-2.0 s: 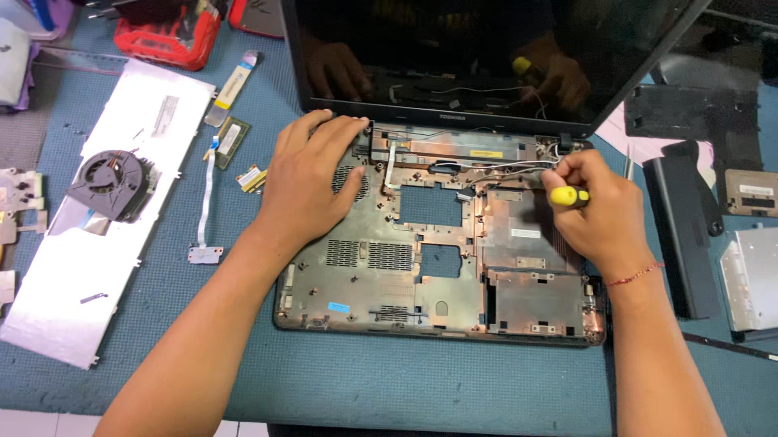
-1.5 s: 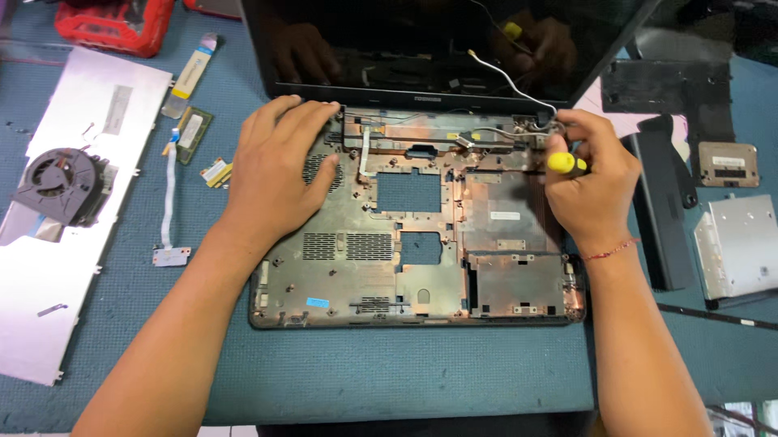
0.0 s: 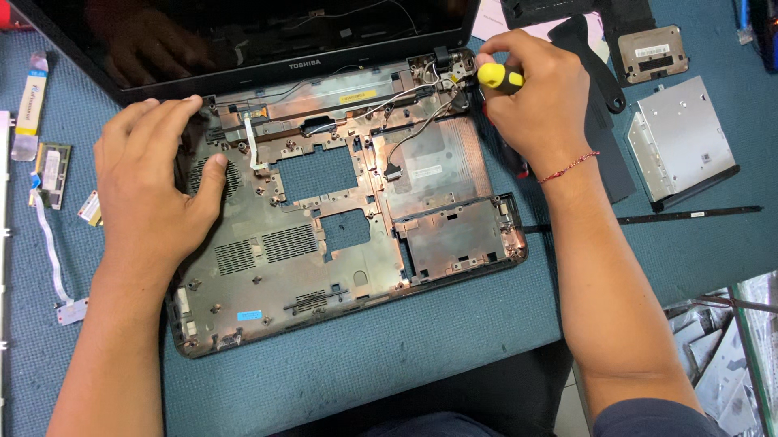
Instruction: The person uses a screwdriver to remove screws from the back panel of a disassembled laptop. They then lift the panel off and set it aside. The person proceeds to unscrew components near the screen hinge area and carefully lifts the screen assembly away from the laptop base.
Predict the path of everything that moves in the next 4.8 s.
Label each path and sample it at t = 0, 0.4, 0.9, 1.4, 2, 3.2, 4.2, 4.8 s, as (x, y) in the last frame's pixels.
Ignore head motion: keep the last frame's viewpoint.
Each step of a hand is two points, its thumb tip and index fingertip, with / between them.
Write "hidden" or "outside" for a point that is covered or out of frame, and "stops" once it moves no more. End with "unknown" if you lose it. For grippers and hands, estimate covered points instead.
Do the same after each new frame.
yellow and black screwdriver: (496, 78) (488, 81) (570, 41) (557, 30) (535, 18) (483, 2) (386, 48) outside
left hand: (218, 162)/(197, 107) (216, 162)/(194, 105) (208, 159)/(180, 104) (194, 153)/(165, 102) (217, 164)/(190, 110) (215, 162)/(188, 110) (464, 91)/(483, 1) outside
right hand: (486, 74)/(486, 66) (482, 64)/(474, 51) (554, 71)/(552, 39) (537, 41)/(577, 4) (519, 34)/outside (449, 37)/(490, 13) (427, 75)/(391, 43) (470, 17)/(447, 24)

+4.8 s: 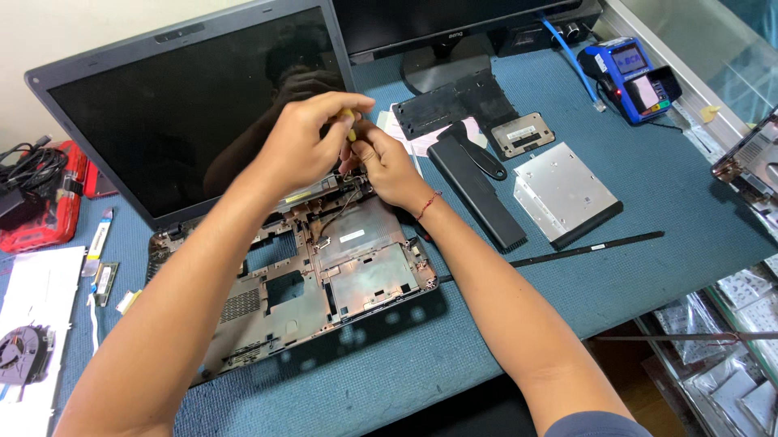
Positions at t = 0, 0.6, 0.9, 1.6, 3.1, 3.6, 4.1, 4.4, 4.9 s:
left hand: (347, 121)/(371, 106) (358, 123)/(357, 110) (369, 130)/(355, 115) (348, 134)/(359, 117) (368, 131)/(360, 112) (355, 126)/(344, 97) (358, 131)/(345, 120) (369, 138)/(334, 134) (357, 133)/(342, 104)
right hand: (346, 145)/(336, 150) (346, 156)/(355, 124) (344, 165)/(358, 141) (345, 157)/(349, 156) (351, 165)/(360, 139) (358, 160)/(345, 154) (349, 163)/(350, 141) (357, 168)/(355, 156) (359, 163)/(350, 132)

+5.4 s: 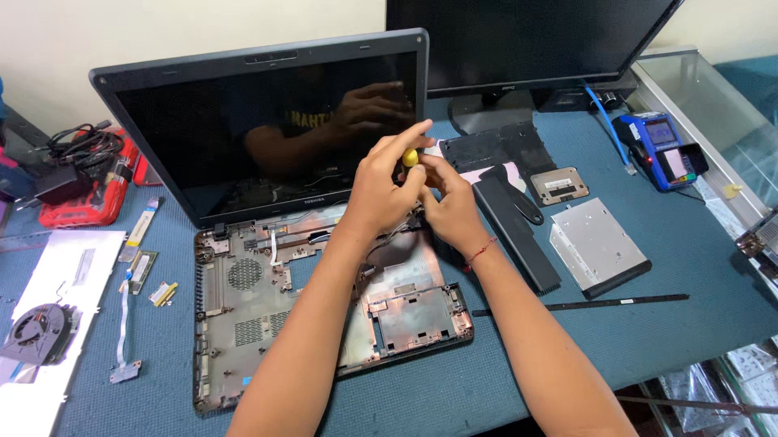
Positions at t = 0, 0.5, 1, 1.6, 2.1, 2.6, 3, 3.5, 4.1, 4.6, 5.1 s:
yellow and black screwdriver: (410, 163) (421, 174) (415, 166) (417, 161) (432, 159) (459, 154) (464, 156) (457, 156) (429, 161) (422, 167) (419, 173)
left hand: (416, 176)/(431, 129) (441, 187)/(425, 146) (425, 179)/(423, 142) (412, 175)/(424, 131) (412, 166)/(413, 140) (404, 192)/(403, 188) (400, 185)/(399, 183) (403, 179)/(409, 170) (395, 214)/(406, 188) (393, 217)/(397, 217) (390, 184)/(403, 177)
right hand: (415, 188)/(410, 161) (410, 199)/(407, 185) (402, 203)/(416, 163) (419, 195)/(414, 153) (424, 182)/(420, 152) (449, 171)/(466, 137) (453, 172)/(475, 139) (444, 173)/(463, 139) (420, 186)/(437, 148) (409, 193)/(427, 158) (406, 197)/(421, 172)

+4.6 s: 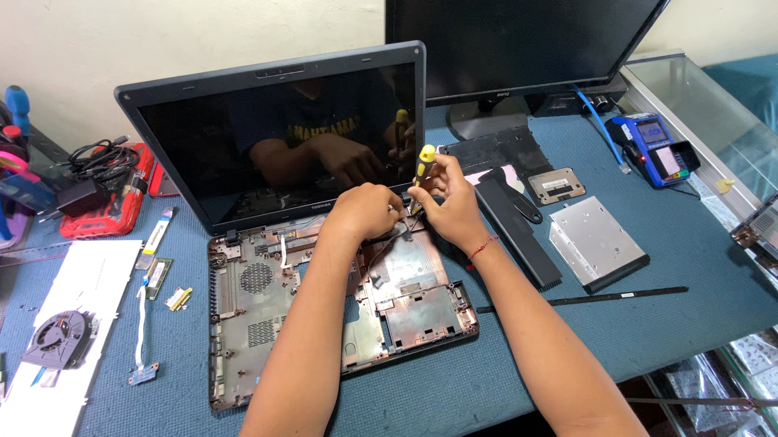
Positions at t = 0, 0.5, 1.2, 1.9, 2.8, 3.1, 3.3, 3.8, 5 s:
left hand: (397, 218)/(401, 219) (393, 186)/(405, 179) (426, 181)/(423, 163) (430, 175)/(410, 170) (422, 176)/(424, 164) (439, 187)/(411, 156) (415, 174)/(427, 146) (428, 185)/(407, 171) (416, 181)/(414, 116)
right hand: (411, 195)/(428, 161) (409, 198)/(423, 174) (409, 200)/(404, 196) (400, 207)/(410, 176) (398, 208)/(404, 184) (407, 202)/(414, 162) (417, 186)/(409, 164) (410, 200)/(412, 178) (417, 197)/(412, 171)

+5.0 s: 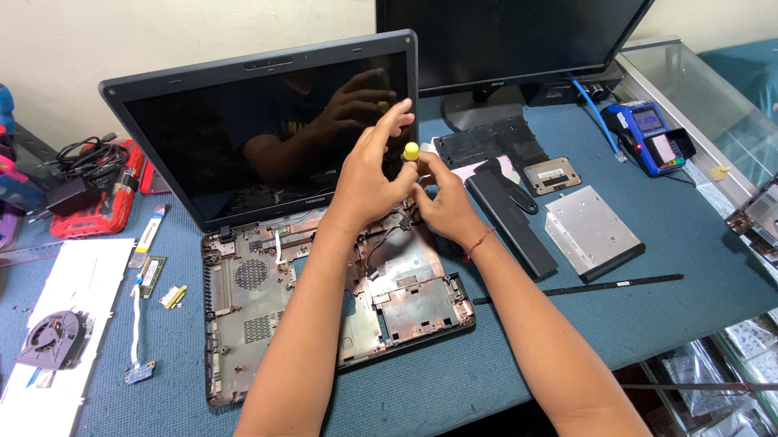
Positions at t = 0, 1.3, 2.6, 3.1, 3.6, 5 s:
yellow and black screwdriver: (411, 159) (444, 144) (449, 145) (404, 178) (331, 208) (204, 206)
left hand: (411, 173)/(407, 106) (403, 196)/(402, 189) (407, 188)/(405, 166) (215, 223)/(209, 209) (198, 254)/(191, 221) (195, 250)/(170, 212)
right hand: (412, 189)/(407, 163) (438, 163)/(452, 130) (434, 159)/(453, 142) (385, 200)/(410, 174) (317, 228)/(325, 196) (201, 225)/(200, 190)

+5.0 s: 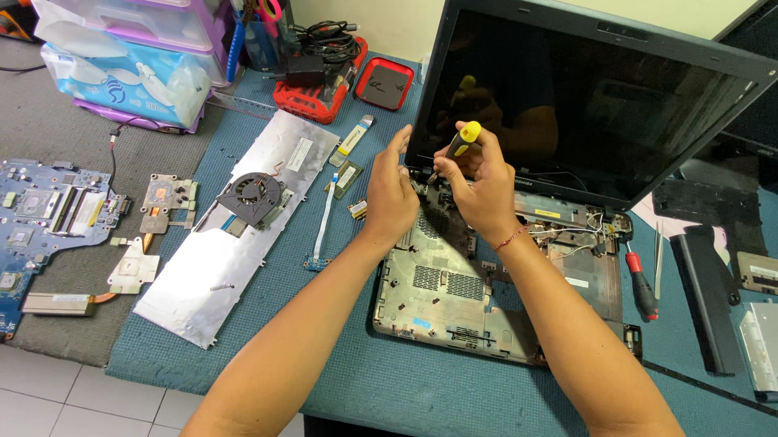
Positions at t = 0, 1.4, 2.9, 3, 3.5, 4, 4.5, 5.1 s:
left hand: (400, 177)/(406, 132) (436, 186)/(453, 146) (468, 150)/(444, 139) (475, 143)/(440, 139) (449, 146)/(466, 139) (466, 149)/(435, 148) (456, 143)/(457, 135) (458, 134)/(464, 94)
right hand: (441, 162)/(462, 129) (430, 174)/(452, 167) (428, 172)/(433, 161) (427, 174)/(440, 158) (445, 168)/(449, 138) (425, 181)/(438, 175) (456, 175)/(448, 143) (446, 171)/(443, 152)

